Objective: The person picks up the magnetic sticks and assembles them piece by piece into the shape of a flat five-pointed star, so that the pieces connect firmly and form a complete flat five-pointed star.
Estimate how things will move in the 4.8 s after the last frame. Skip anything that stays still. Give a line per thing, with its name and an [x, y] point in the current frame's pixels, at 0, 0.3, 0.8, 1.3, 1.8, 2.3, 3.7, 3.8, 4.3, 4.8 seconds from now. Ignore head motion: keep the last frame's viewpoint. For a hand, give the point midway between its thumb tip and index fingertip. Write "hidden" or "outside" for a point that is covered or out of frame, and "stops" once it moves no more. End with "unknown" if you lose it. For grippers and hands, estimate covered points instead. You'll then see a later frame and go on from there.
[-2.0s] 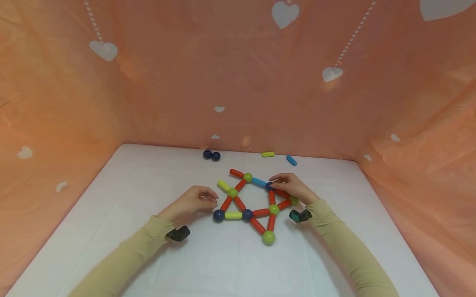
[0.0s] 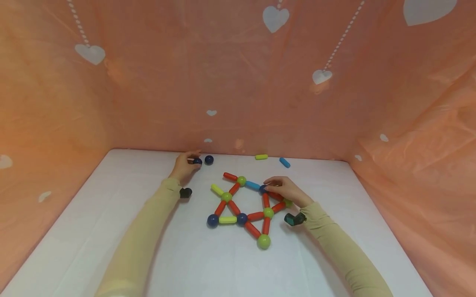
dark blue magnetic ball: [197, 161] [202, 168] [209, 181] [214, 178] [220, 175] [218, 176] [218, 178] [218, 178] [219, 177] [226, 171]
left hand: [197, 160] [200, 166] [204, 179] [212, 175] [221, 171] [219, 173] [213, 203] [214, 209] [210, 212] [196, 197]
right hand: [262, 186] [262, 186] [262, 186] [262, 186] [263, 186] [262, 187] [262, 187] [261, 187] [261, 189] [259, 200]

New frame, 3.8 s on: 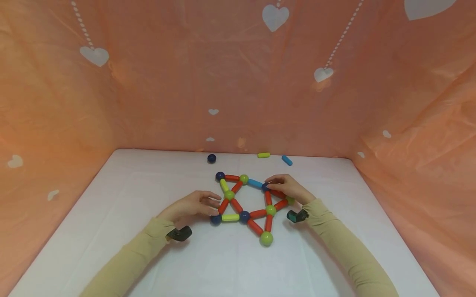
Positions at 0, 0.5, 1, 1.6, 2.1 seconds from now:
magnetic stick-and-ball star assembly: [250, 202] [249, 202] [242, 202] [240, 201] [238, 199]
dark blue magnetic ball: [220, 177] [221, 175] [229, 169] stops
left hand: [217, 206] [213, 210] [199, 195] [198, 190] [196, 189]
right hand: [264, 185] [263, 187] [261, 197] [280, 165] [286, 160]

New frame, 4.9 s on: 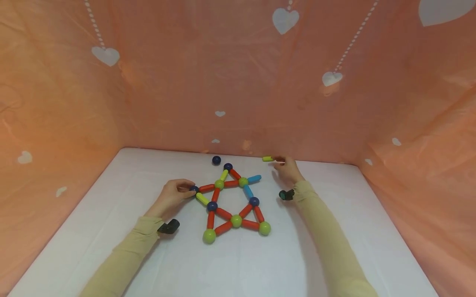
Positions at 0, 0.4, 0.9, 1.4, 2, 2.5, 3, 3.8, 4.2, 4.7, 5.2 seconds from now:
yellow-green magnetic stick: [269, 158] [269, 158] [267, 162] [268, 164] [272, 166] [267, 178] [265, 193] stops
right hand: [270, 162] [269, 159] [266, 162] [267, 164] [269, 165] [264, 179] [263, 194] [260, 193] [263, 191] [266, 212] [260, 226]

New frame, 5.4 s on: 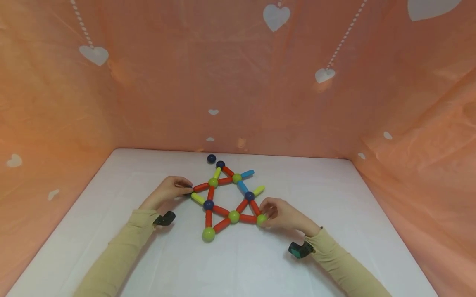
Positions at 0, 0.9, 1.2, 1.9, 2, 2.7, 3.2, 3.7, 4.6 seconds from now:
magnetic stick-and-ball star assembly: [228, 196] [241, 197] [243, 198] [248, 202] stops
dark blue magnetic ball: [220, 165] [205, 183] [204, 194] [207, 207] [207, 209] stops
light blue magnetic stick: [248, 174] [232, 170] [226, 174] [223, 180] stops
yellow-green magnetic stick: [259, 191] [252, 172] [246, 171] [242, 175] stops
left hand: [190, 189] [210, 224] [223, 234] [238, 243] [240, 243] [231, 213] [208, 163] [210, 156] [212, 162]
right hand: [258, 220] [275, 186] [273, 179] [268, 190] stops

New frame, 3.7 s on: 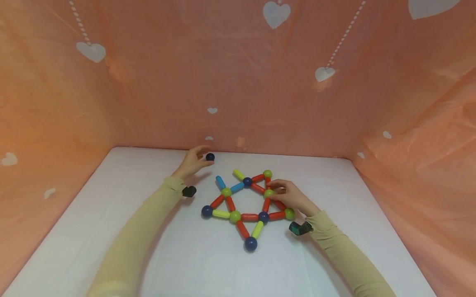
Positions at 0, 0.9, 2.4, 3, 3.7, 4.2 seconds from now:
dark blue magnetic ball: [210, 158] [211, 162] [217, 172] [226, 170] stops
left hand: [209, 155] [211, 162] [214, 170] [226, 167] [232, 169] [230, 168]

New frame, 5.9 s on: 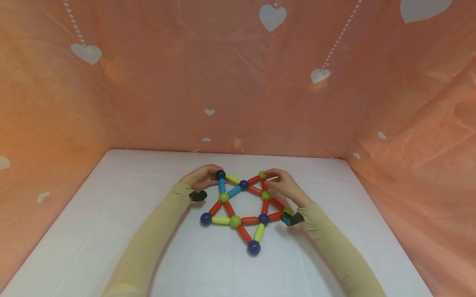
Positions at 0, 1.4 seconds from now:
right hand: [260, 180] [247, 178]

